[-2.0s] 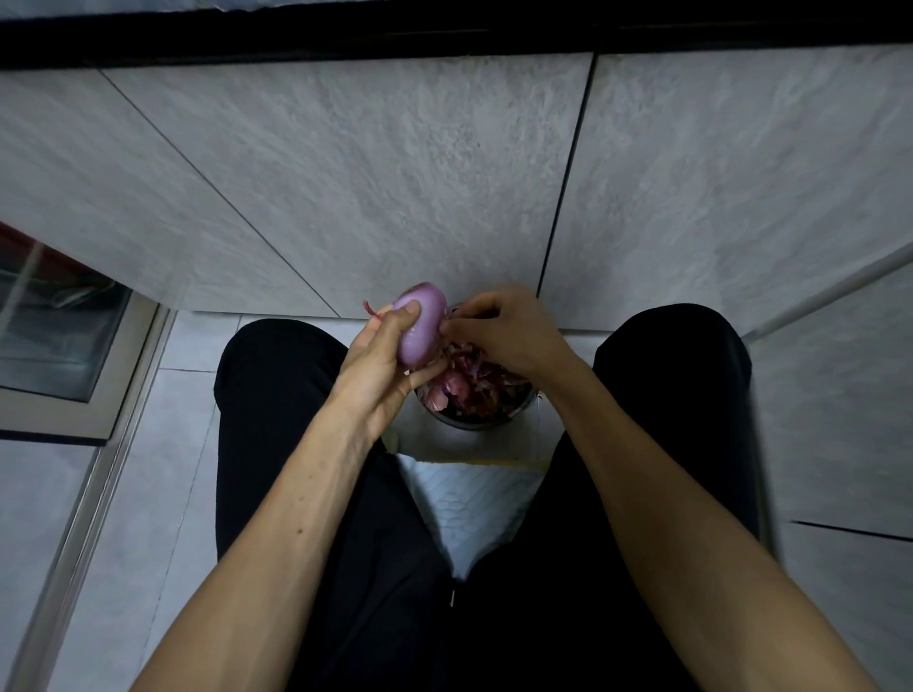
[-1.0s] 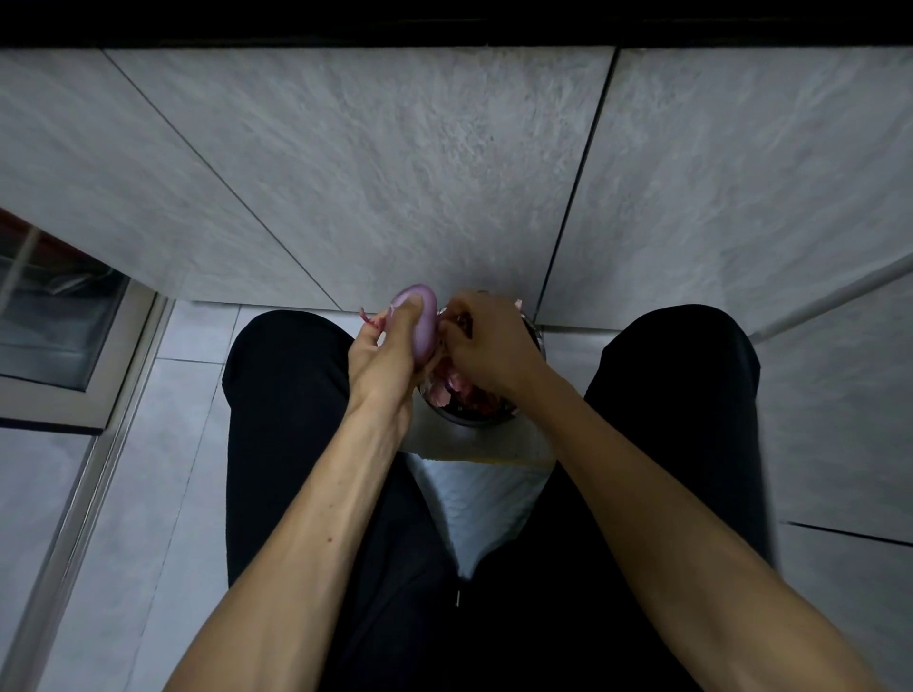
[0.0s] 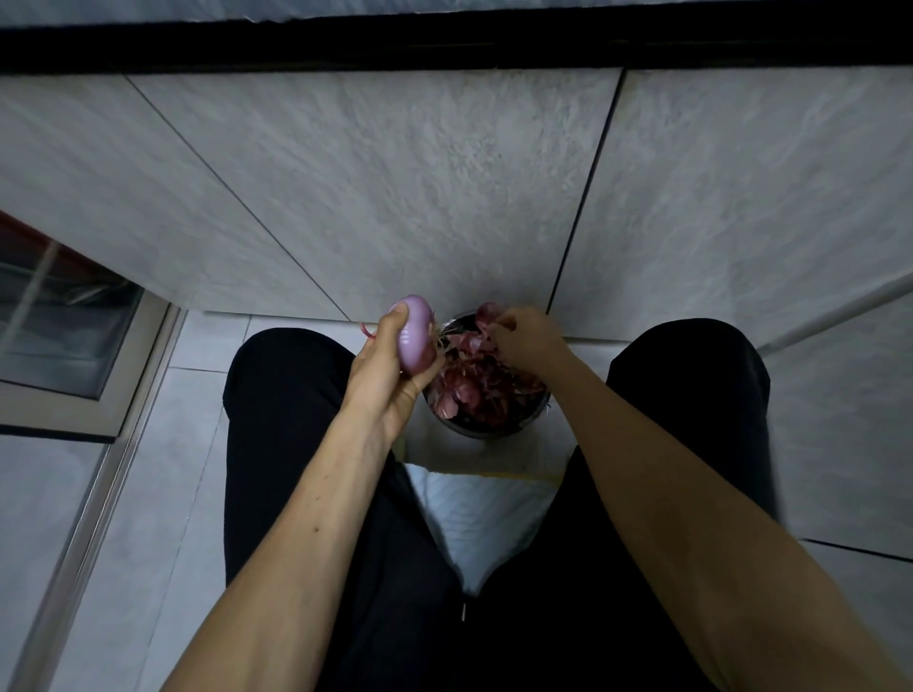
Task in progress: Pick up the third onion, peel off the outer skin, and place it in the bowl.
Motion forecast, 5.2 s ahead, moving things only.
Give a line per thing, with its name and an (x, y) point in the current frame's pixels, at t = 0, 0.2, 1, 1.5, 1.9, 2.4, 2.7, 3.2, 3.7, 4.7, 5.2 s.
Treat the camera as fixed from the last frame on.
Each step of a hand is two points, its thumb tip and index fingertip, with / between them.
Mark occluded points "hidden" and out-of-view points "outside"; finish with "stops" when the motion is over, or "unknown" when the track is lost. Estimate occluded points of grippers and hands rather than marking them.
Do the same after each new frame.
left hand: (409, 310)/(416, 318) (414, 308)/(429, 323) (416, 312)/(420, 320) (381, 281)/(432, 317) (392, 296)/(420, 314) (405, 294)/(434, 319) (389, 290)/(430, 314) (387, 296)/(416, 305) (386, 302)/(403, 309) (381, 298)/(406, 307) (378, 315)/(412, 294)
right hand: (493, 326)/(505, 352) (496, 324)/(500, 352) (494, 342)/(493, 342) (425, 339)/(432, 292) (440, 322)/(430, 299) (452, 331)/(441, 322) (471, 327)/(451, 317) (442, 336)/(435, 337) (450, 336)/(461, 357) (460, 315)/(462, 328) (437, 333)/(437, 308)

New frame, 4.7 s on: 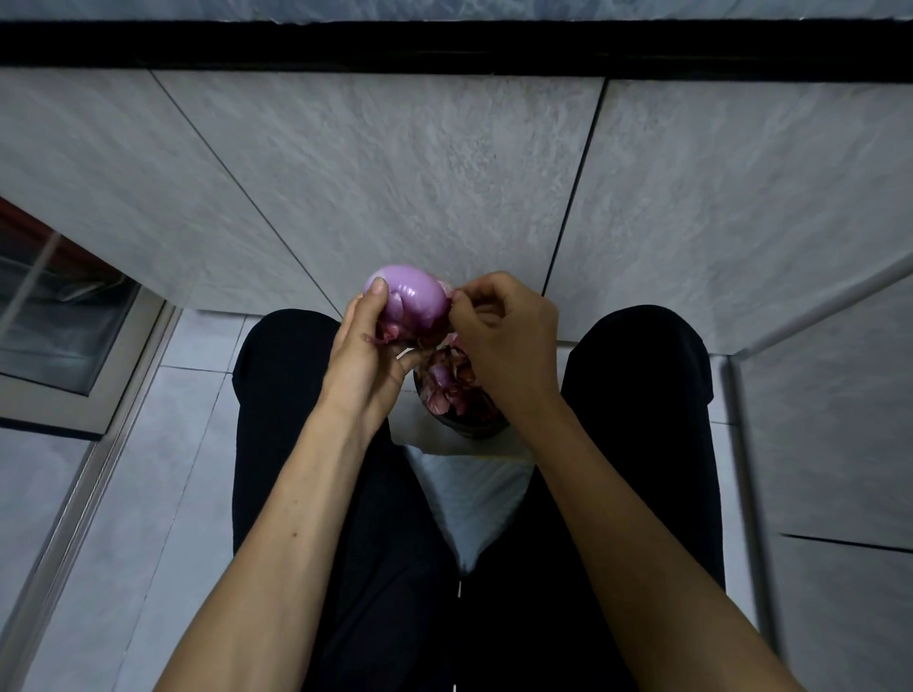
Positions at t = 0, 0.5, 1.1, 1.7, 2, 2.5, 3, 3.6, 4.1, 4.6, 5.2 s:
red onion: (409, 302) (408, 304) (409, 318) (426, 345) (420, 333) (418, 331) (417, 324) (400, 306) (385, 312) (392, 307) (384, 312)
left hand: (384, 277)/(405, 292) (381, 293)/(413, 275) (406, 300)/(421, 296) (423, 326)/(435, 326) (413, 306)/(425, 311) (411, 302)/(425, 316) (399, 281)/(411, 312) (384, 278)/(407, 297) (378, 286)/(395, 288) (393, 285)/(400, 287) (389, 293)/(388, 289)
right hand: (457, 294)/(459, 306) (436, 308)/(436, 286) (462, 294)/(456, 300) (484, 267)/(482, 276) (464, 301)/(456, 297) (472, 339)/(494, 338) (497, 322)/(493, 326) (425, 297)/(427, 277) (428, 300)/(422, 299) (426, 302)/(436, 311) (433, 302)/(452, 327)

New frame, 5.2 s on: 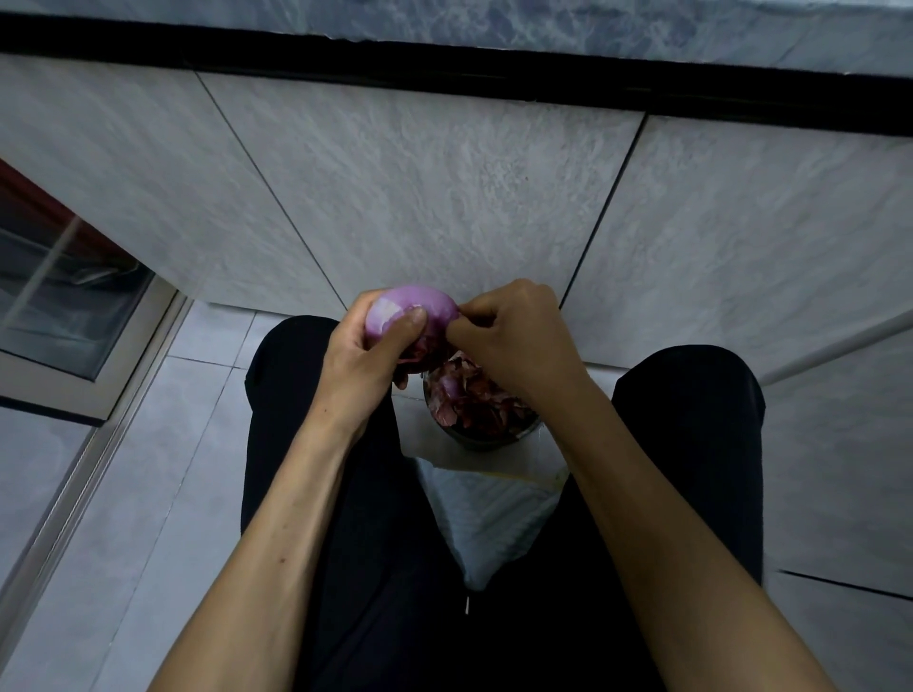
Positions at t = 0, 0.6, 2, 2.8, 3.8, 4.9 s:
red onion: (412, 327) (412, 324) (430, 341) (440, 350) (429, 337) (426, 338)
left hand: (421, 310)/(417, 304) (411, 305)/(417, 303) (415, 314)/(426, 309) (442, 327)/(451, 324) (426, 330)/(435, 291) (415, 313)/(452, 325)
right hand: (460, 321)/(477, 346) (473, 309)/(464, 309) (469, 332)/(466, 315) (480, 341)/(479, 341) (505, 312)/(496, 318) (466, 337)/(461, 335)

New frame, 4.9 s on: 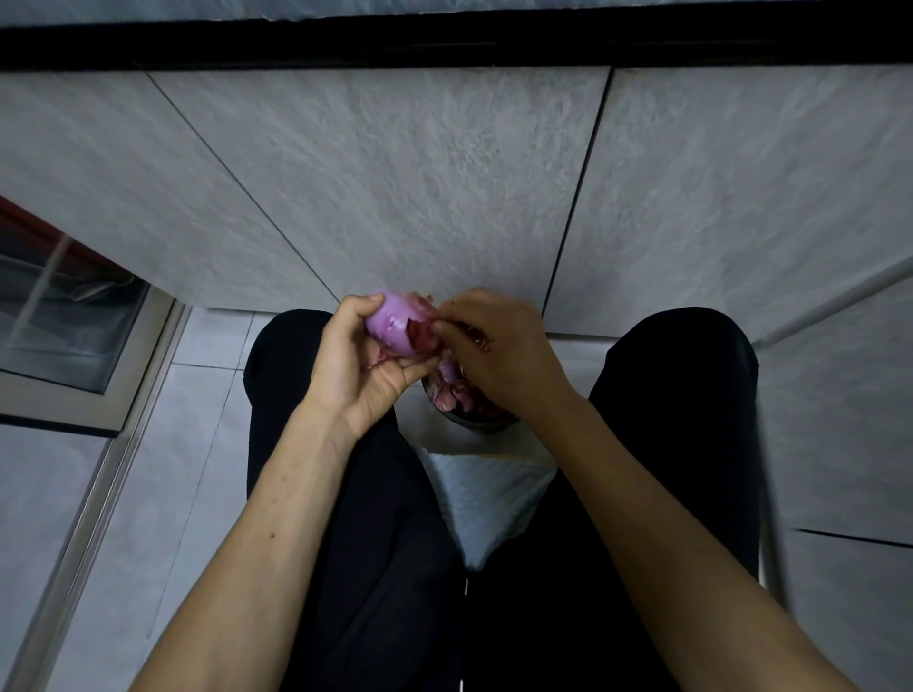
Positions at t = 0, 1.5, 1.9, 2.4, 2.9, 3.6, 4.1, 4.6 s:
red onion: (402, 325) (415, 312) (413, 319) (411, 328) (413, 324) stops
left hand: (390, 300)/(427, 310) (392, 298)/(439, 290) (399, 312)/(442, 296) (400, 319)/(425, 295) (394, 317)/(427, 296) (392, 314)/(433, 300) stops
right hand: (443, 320)/(438, 319) (429, 317)/(439, 290) (432, 331)/(433, 309) (436, 324)/(451, 327) (434, 307)/(441, 322) (475, 295)/(473, 291) (483, 329)/(496, 332) (500, 327)/(501, 329)

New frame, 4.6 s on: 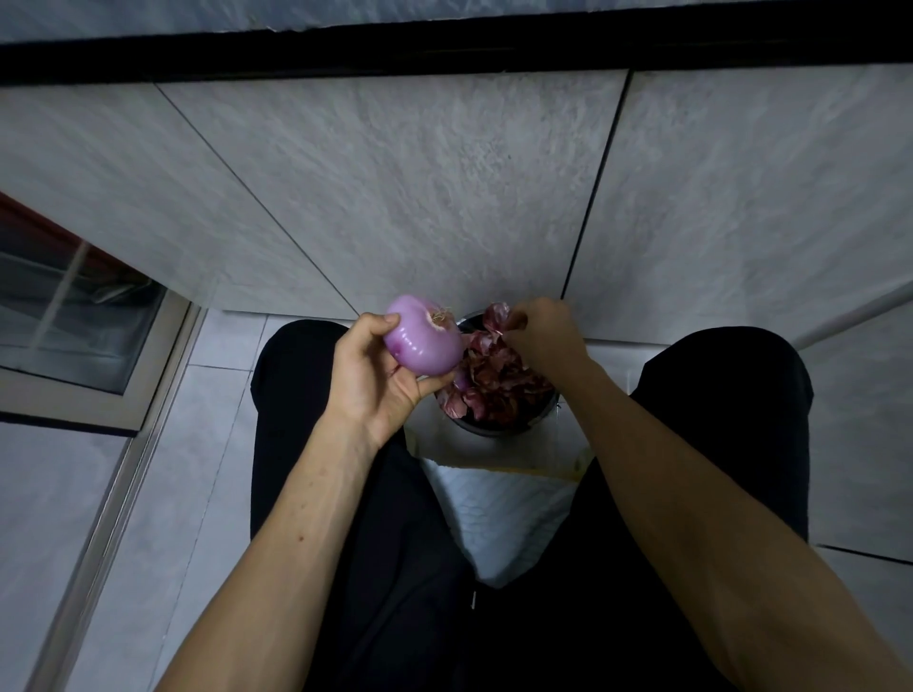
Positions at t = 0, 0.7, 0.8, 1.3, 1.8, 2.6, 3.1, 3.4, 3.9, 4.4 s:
red onion: (424, 335) (432, 333) (437, 337) (441, 338) (430, 330) (425, 327) (435, 339) (454, 335) (447, 291) (429, 308)
left hand: (405, 323)/(436, 316) (412, 321)/(434, 309) (420, 327)/(440, 306) (438, 324)/(438, 302) (426, 313)/(418, 295) (403, 301)/(418, 303) (402, 288)/(453, 338) (417, 300)/(476, 371) (411, 282)/(444, 283) (419, 296)/(417, 292)
right hand: (511, 336)/(513, 337) (468, 296)/(488, 318) (449, 311)/(482, 332) (465, 314)/(474, 349) (490, 310)/(505, 344) (493, 332)/(522, 343) (456, 359)/(446, 311) (478, 317)/(466, 315) (462, 306)/(471, 254) (431, 328)/(449, 261)

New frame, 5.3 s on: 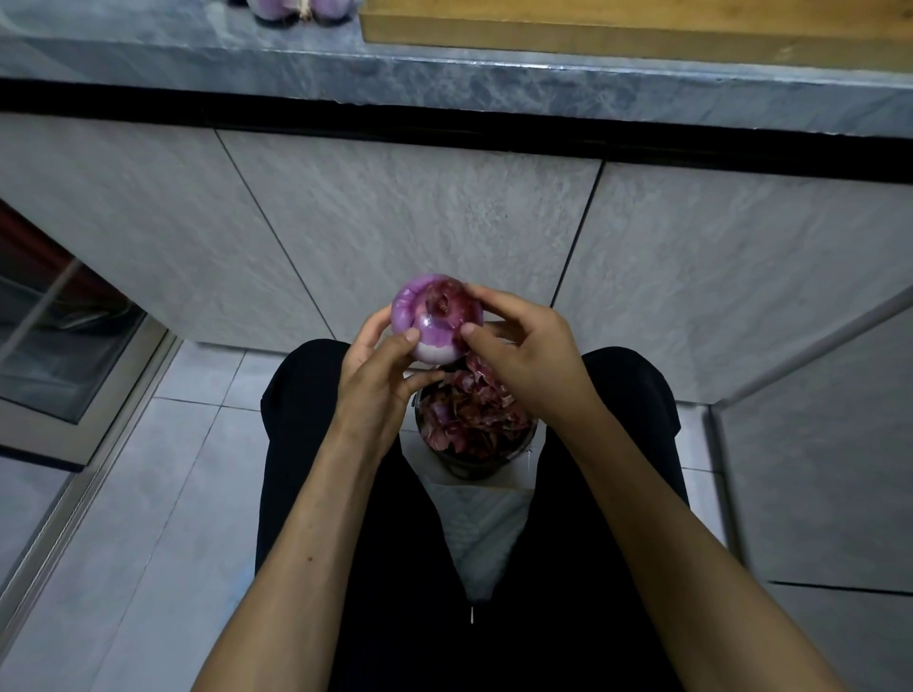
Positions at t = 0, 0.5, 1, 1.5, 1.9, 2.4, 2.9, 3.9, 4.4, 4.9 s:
red onion: (437, 318) (432, 314) (440, 297) (444, 299) (444, 301) (439, 302) (441, 306) (442, 310) (449, 321) (456, 331)
left hand: (419, 331)/(425, 311) (423, 328)/(423, 297) (432, 323)/(422, 276) (438, 323)/(432, 277) (435, 321)/(431, 279) (431, 316)/(429, 284) (429, 314)/(439, 286) (426, 316)/(436, 299) (432, 319)/(441, 315) (443, 327)/(452, 328)
right hand: (462, 326)/(464, 285) (455, 324)/(465, 301) (466, 291)/(469, 275) (466, 292)/(462, 312) (471, 297)/(460, 312) (475, 284)/(473, 283) (478, 284)/(477, 291) (501, 344)/(504, 362) (482, 308)/(478, 299) (482, 319)/(482, 324)

